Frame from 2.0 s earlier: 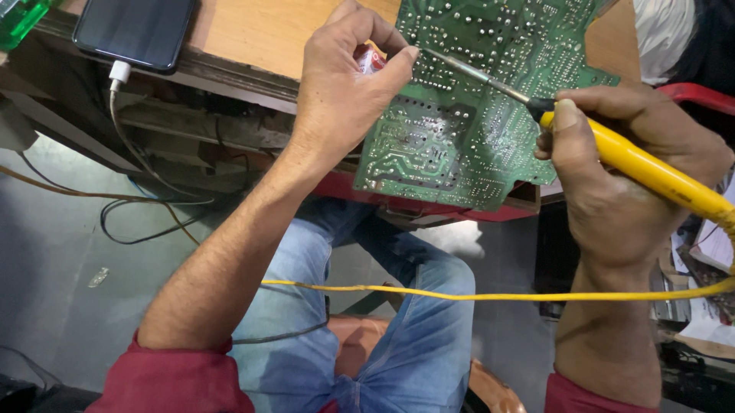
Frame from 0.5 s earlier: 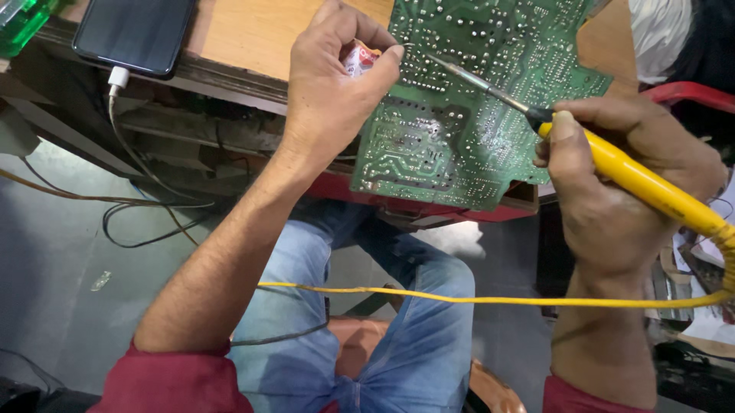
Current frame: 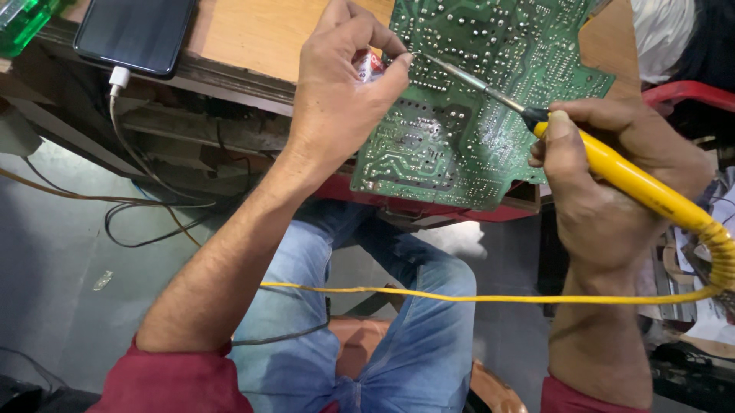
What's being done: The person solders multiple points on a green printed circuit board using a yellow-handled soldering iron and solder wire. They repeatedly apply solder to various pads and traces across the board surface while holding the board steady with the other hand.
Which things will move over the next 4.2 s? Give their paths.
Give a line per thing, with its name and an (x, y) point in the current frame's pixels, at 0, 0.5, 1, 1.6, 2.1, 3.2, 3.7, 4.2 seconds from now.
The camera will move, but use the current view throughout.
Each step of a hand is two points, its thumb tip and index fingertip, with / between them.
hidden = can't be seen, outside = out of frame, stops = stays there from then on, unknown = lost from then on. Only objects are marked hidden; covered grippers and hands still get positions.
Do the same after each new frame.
yellow-handled soldering iron: (586, 146) (567, 161) (566, 163) (567, 165) (565, 162) (606, 221) (557, 234) (596, 250)
small red-and-white solder wire pack: (369, 64) (368, 66) (352, 54) (331, 50) (331, 48) (322, 49) (302, 47) (309, 32)
left hand: (404, 62)/(393, 57) (407, 60)/(397, 59) (392, 41)/(381, 43) (354, 20)/(348, 22) (354, 20)/(348, 22) (344, 20)/(339, 22) (321, 10)/(317, 10) outside
right hand: (561, 112)/(563, 107) (549, 128)/(551, 119) (548, 126)/(548, 121) (551, 131)/(550, 122) (549, 129)/(548, 122) (640, 225)/(615, 209) (586, 240)/(561, 228) (624, 264)/(597, 240)

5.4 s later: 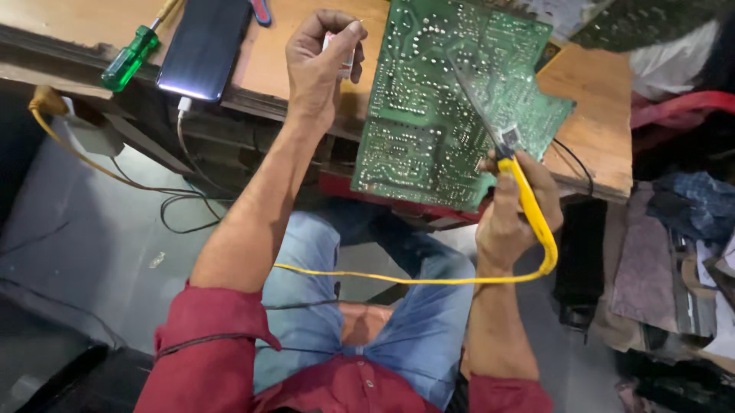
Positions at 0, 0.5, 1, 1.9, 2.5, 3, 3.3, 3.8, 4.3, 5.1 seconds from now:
yellow-handled soldering iron: (511, 170) (504, 154) (504, 157) (489, 181) (485, 192) (490, 184) (506, 154) (503, 137) stops
small red-and-white solder wire pack: (339, 54) (348, 45) (368, 31) (394, 28) (397, 29) (402, 22) (416, 15) stops
left hand: (358, 18)/(356, 20) (388, 18)/(380, 40) (413, 21)/(404, 24) (425, 29)/(418, 21) (422, 29)/(418, 21) (427, 22)/(425, 14) (444, 16)/(442, 6) (449, 10)/(444, 3) stops
right hand: (509, 174)/(521, 155) (498, 159)/(512, 142) (497, 161)/(513, 146) (479, 183)/(499, 170) (475, 195)/(496, 181) (484, 186)/(504, 173) (503, 155)/(518, 143) (498, 140)/(515, 126) (496, 135)/(511, 123) (493, 136)/(508, 125)

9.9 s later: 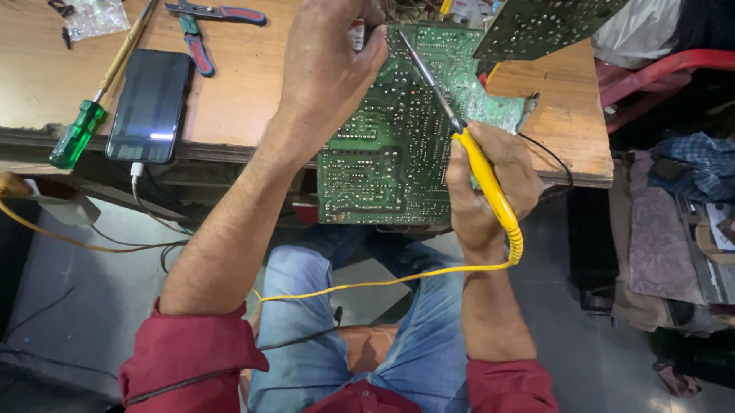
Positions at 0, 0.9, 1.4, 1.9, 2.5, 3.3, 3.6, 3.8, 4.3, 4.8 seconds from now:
yellow-handled soldering iron: (465, 139) (460, 142) (472, 140) (467, 139) (466, 139) (463, 137) (463, 138) (459, 141) (459, 178) (460, 180)
small red-and-white solder wire pack: (356, 34) (350, 30) (358, 35) (361, 38) (362, 39) (357, 38) (356, 38) (350, 35) (324, 141) (385, 187)
left hand: (384, 30)/(373, 24) (376, 19)/(372, 17) (385, 29)/(376, 26) (383, 31)/(374, 28) (384, 32)/(374, 29) (380, 32)/(370, 29) (376, 34)/(367, 29) (375, 26)/(367, 21) (358, 122)/(352, 119) (416, 190)/(412, 184)
right hand: (457, 143)/(474, 127) (454, 145)/(469, 131) (465, 144)/(480, 129) (461, 144)/(476, 129) (459, 143)/(475, 128) (456, 143)/(472, 128) (457, 141)/(472, 126) (453, 146)/(468, 132) (453, 183)/(469, 166) (434, 194)/(439, 178)

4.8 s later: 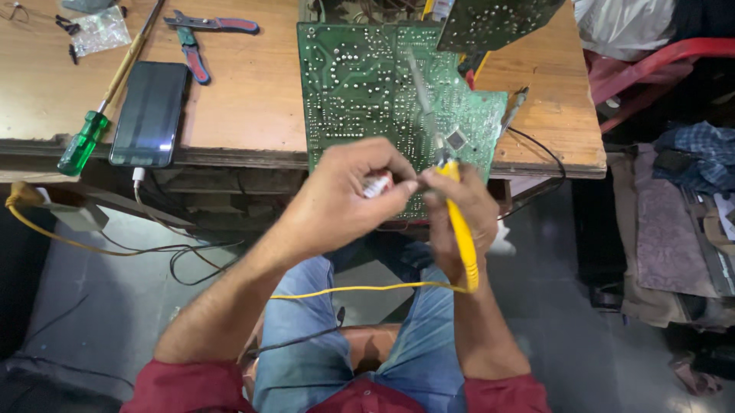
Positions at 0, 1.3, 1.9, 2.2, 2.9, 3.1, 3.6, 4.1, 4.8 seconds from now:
yellow-handled soldering iron: (450, 176) (488, 178) (464, 148) (458, 141) (455, 138) (455, 136) (451, 139) stops
small red-and-white solder wire pack: (377, 185) (322, 98) (336, 45) stops
left hand: (407, 187)/(403, 181) (351, 85)/(350, 79) (351, 43)/(347, 36) (352, 44)/(349, 38) (350, 43)/(348, 38) (351, 43)/(349, 38) (351, 43)/(349, 37) (351, 44)/(347, 40) (349, 45)/(346, 42)
right hand: (426, 191)/(430, 174) (474, 187)/(489, 158) (462, 147)/(467, 124) (456, 142)/(460, 118) (453, 139)/(455, 115) (453, 137)/(456, 114) (446, 140)/(451, 116) stops

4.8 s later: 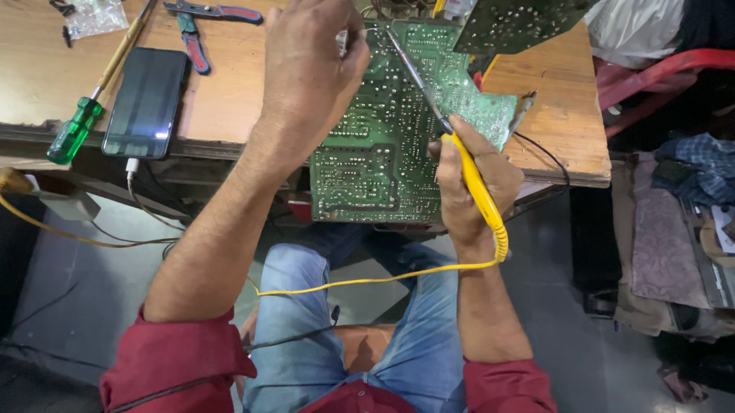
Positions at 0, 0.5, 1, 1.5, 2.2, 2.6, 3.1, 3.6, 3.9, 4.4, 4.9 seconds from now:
yellow-handled soldering iron: (454, 141) (453, 141) (450, 143) (451, 142) (451, 142) (479, 167) (545, 255) (550, 245) (528, 218) (483, 163) (486, 143)
small red-and-white solder wire pack: (342, 41) (340, 42) (338, 43) (336, 43) (337, 44) (336, 42) (331, 41) (340, 38) (349, 40) (358, 43) (363, 41)
left hand: (356, 40)/(352, 36) (355, 38)/(351, 36) (355, 40)/(351, 36) (354, 36)/(350, 34) (356, 37)/(347, 37) (353, 36)/(349, 35) (352, 43)/(353, 38) (366, 40)/(364, 37) (374, 37)/(366, 38) (381, 39)/(370, 36) (387, 32)/(373, 28)
right hand: (449, 142)/(456, 118) (449, 143)/(455, 119) (445, 143)/(452, 120) (446, 143)/(454, 119) (446, 142)/(453, 117) (478, 165)/(481, 142) (567, 258)/(549, 233) (571, 249)/(548, 232) (534, 222)/(542, 200) (488, 165)/(489, 143) (495, 140)/(488, 121)

